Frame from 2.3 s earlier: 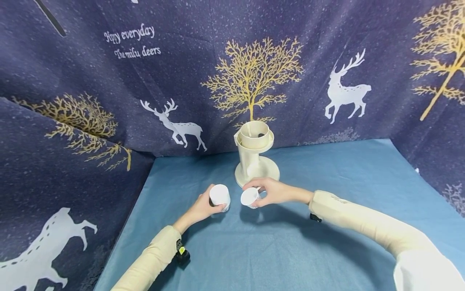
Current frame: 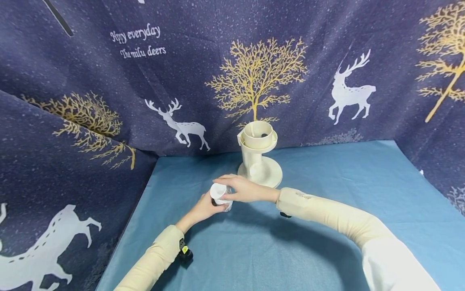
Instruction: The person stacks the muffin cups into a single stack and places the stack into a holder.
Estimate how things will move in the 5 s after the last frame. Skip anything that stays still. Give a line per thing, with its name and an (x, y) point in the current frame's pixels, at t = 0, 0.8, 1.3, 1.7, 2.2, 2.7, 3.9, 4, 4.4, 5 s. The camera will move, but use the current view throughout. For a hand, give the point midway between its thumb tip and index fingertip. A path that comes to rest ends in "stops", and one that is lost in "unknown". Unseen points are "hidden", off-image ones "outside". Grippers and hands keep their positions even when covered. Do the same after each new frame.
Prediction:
stack of white paper muffin cups: (222, 202) (224, 202) (223, 202) (224, 200) (223, 199) (226, 197) (246, 194) (248, 193) (253, 190) (259, 185)
single white paper muffin cup: (219, 192) (222, 193) (222, 193) (222, 193) (222, 193) (224, 191) (244, 187) (247, 186) (252, 183) (258, 178)
left hand: (225, 197) (225, 196) (225, 197) (224, 195) (224, 195) (226, 192) (245, 187) (247, 187) (251, 184) (256, 180)
right hand: (215, 191) (218, 193) (220, 192) (223, 200) (224, 199) (226, 198) (245, 195) (247, 193) (253, 191) (259, 186)

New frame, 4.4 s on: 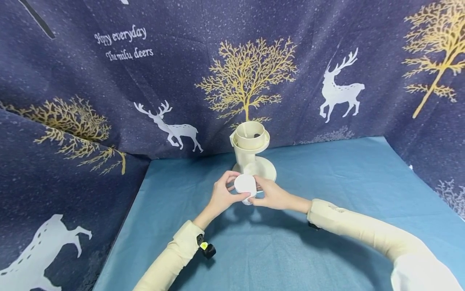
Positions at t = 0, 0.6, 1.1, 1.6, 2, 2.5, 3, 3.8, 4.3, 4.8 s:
stack of white paper muffin cups: (246, 191) (252, 185) (255, 183) (256, 181) (257, 176) (258, 168) (258, 163) (256, 155) (255, 151) (254, 142)
single white paper muffin cup: (245, 184) (251, 179) (254, 175) (255, 173) (257, 168) (258, 159) (257, 154) (255, 146) (255, 142) (253, 132)
left hand: (244, 185) (249, 181) (252, 177) (253, 173) (254, 171) (254, 161) (253, 155) (251, 148) (250, 143) (248, 133)
right hand: (246, 191) (252, 187) (256, 184) (258, 184) (259, 179) (261, 171) (260, 164) (258, 155) (258, 152) (256, 142)

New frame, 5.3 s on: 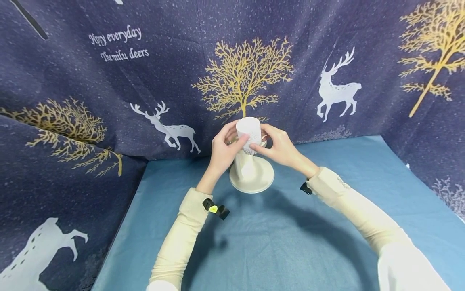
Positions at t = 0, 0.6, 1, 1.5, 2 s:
stack of white paper muffin cups: (249, 136) (248, 128) (246, 121) (246, 123) (248, 129)
single white paper muffin cup: (248, 125) (247, 117) (245, 111) (246, 115) (247, 123)
left hand: (243, 128) (241, 118) (242, 113) (244, 116) (244, 123)
right hand: (252, 136) (250, 127) (249, 121) (249, 123) (250, 131)

